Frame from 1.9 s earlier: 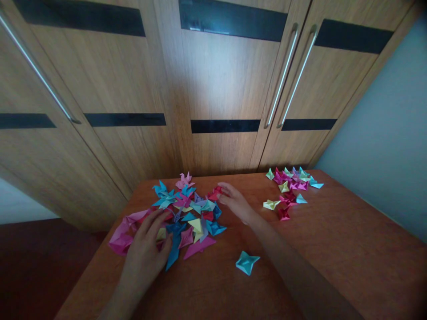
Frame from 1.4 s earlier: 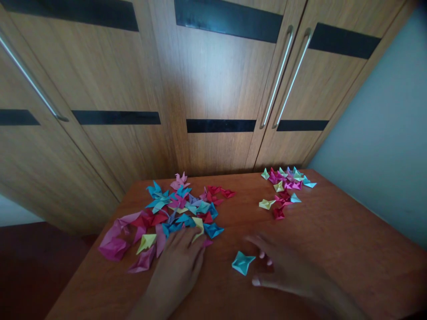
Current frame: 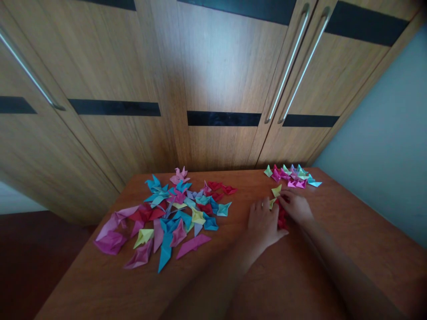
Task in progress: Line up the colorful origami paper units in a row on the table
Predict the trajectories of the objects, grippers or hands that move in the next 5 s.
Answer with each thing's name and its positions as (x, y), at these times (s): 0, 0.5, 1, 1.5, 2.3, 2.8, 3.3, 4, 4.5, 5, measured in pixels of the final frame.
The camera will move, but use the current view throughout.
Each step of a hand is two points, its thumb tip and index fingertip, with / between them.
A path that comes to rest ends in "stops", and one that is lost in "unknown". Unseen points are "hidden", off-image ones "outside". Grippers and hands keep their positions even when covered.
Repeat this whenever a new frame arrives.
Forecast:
bunch of yellow and red origami: (279, 205) (251, 206) (199, 194) (199, 192) (199, 192) (199, 192) hidden hidden hidden hidden
bunch of magenta and green origami: (281, 174) (281, 174) (281, 174) (274, 176) (266, 211) (261, 221) (241, 221) (199, 220) (207, 221) (207, 221)
left hand: (290, 234)/(280, 206) (243, 213)/(250, 208) (188, 200)/(192, 191) (209, 216)/(218, 208) (224, 234)/(236, 226) (248, 268)/(249, 228) (239, 245)/(245, 222) (184, 229)/(186, 208) (196, 230)/(203, 215) (191, 231)/(200, 217)
right hand: (281, 196)/(278, 195) (255, 198)/(253, 198) (211, 182)/(208, 185) (265, 164)/(272, 163) (253, 196)/(253, 189) (283, 216)/(278, 195) (243, 233)/(236, 214) (212, 208)/(209, 194) unknown

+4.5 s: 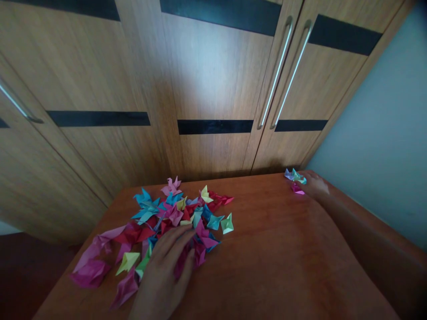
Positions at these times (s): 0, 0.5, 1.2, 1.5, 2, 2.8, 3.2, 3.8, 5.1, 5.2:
bunch of teal, lilac and magenta origami: (295, 182) (292, 182) (253, 243) (263, 249) (267, 253) (241, 282) (241, 282) (250, 269) (180, 238) (181, 240)
left hand: (190, 251)/(197, 232) (184, 252)/(193, 235) (215, 281)/(225, 252) (249, 277)/(254, 234) (265, 268)/(271, 254) (198, 229)/(212, 216) (172, 227)/(177, 210) (262, 312)/(255, 271) (168, 247)/(165, 227) (174, 251)/(171, 229)

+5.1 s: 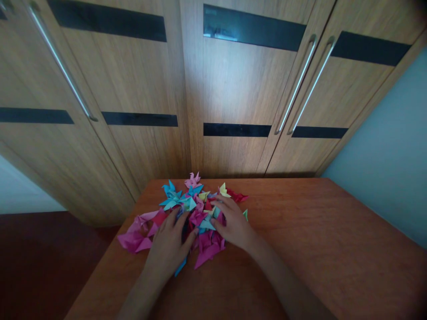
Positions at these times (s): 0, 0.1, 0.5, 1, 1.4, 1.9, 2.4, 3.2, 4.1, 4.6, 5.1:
bunch of teal, lilac and magenta origami: (208, 220) (208, 223) (201, 227) hidden hidden hidden hidden hidden hidden hidden hidden
left hand: (194, 229)/(191, 213) (200, 232)/(196, 215) (192, 228)/(192, 212) (198, 227)/(203, 216) (236, 286)/(248, 289) (228, 277)/(237, 280) (274, 291)/(270, 290) (261, 278)/(261, 285) stops
right hand: (215, 220)/(210, 202) (220, 225)/(215, 205) (213, 227)/(204, 210) (242, 210)/(236, 204) (248, 216)/(243, 210) (251, 214)/(247, 216) (249, 213)/(251, 224) (247, 216)/(248, 224) stops

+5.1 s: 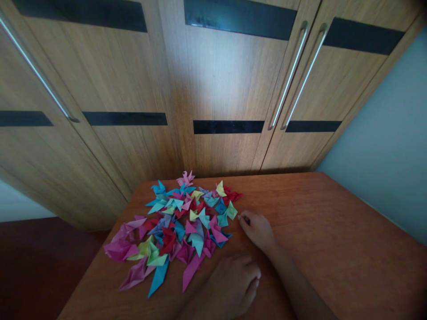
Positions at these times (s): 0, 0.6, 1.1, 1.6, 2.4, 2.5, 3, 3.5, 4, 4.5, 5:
left hand: (255, 281)/(256, 287) (255, 281)/(256, 287) (254, 280)/(256, 287) (254, 279)/(255, 286) (246, 268)/(251, 275) (245, 267)/(251, 275) (246, 268)/(252, 275) (246, 269)/(252, 275) (224, 238)/(230, 234) (206, 234)/(219, 220) (208, 235)/(220, 224)
right hand: (241, 217)/(242, 223) (241, 217)/(242, 223) (242, 215)/(243, 222) (249, 206)/(246, 206) (234, 203)/(224, 198) (235, 204)/(225, 199) (235, 197)/(231, 189) (228, 199)/(221, 191) (242, 214)/(233, 214) stops

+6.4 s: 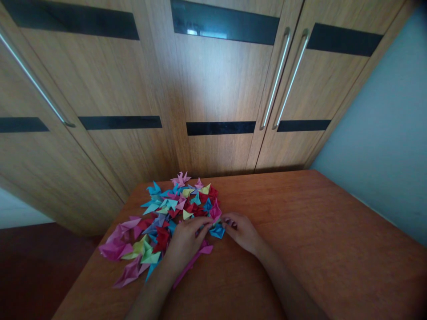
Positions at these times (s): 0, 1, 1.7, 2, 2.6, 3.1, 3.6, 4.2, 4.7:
magenta origami unit: (216, 212) hidden (231, 182) stops
pink origami unit: hidden hidden hidden hidden hidden (209, 242) (210, 245) (214, 243) (212, 225)
right hand: (225, 225)/(219, 222) (226, 221)/(224, 225) (231, 221)/(224, 223) (224, 232)/(219, 231) (227, 229)/(221, 208) (226, 232)/(215, 217) (231, 230)/(218, 219) (225, 223)/(220, 226) (226, 224)/(219, 223)

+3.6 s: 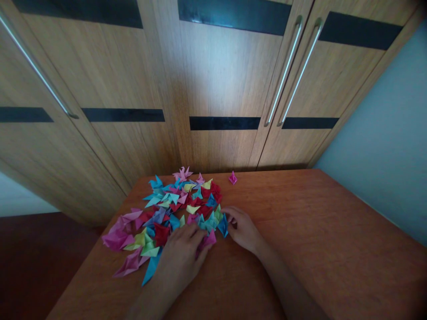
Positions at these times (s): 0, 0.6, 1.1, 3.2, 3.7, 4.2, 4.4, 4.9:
magenta origami unit: (233, 179) (233, 179) (233, 179) (233, 179) (233, 179) (244, 178) hidden hidden
pink origami unit: (210, 239) (215, 237) (213, 220) hidden (235, 175) (233, 171) stops
left hand: (205, 243)/(208, 239) (205, 244)/(208, 248) (207, 232)/(213, 230) (246, 183)/(244, 178) (237, 184)/(236, 179) (242, 184)/(240, 179) (246, 184)/(245, 178) unknown
right hand: (231, 226)/(219, 214) (226, 218)/(221, 221) (226, 219)/(219, 218) stops

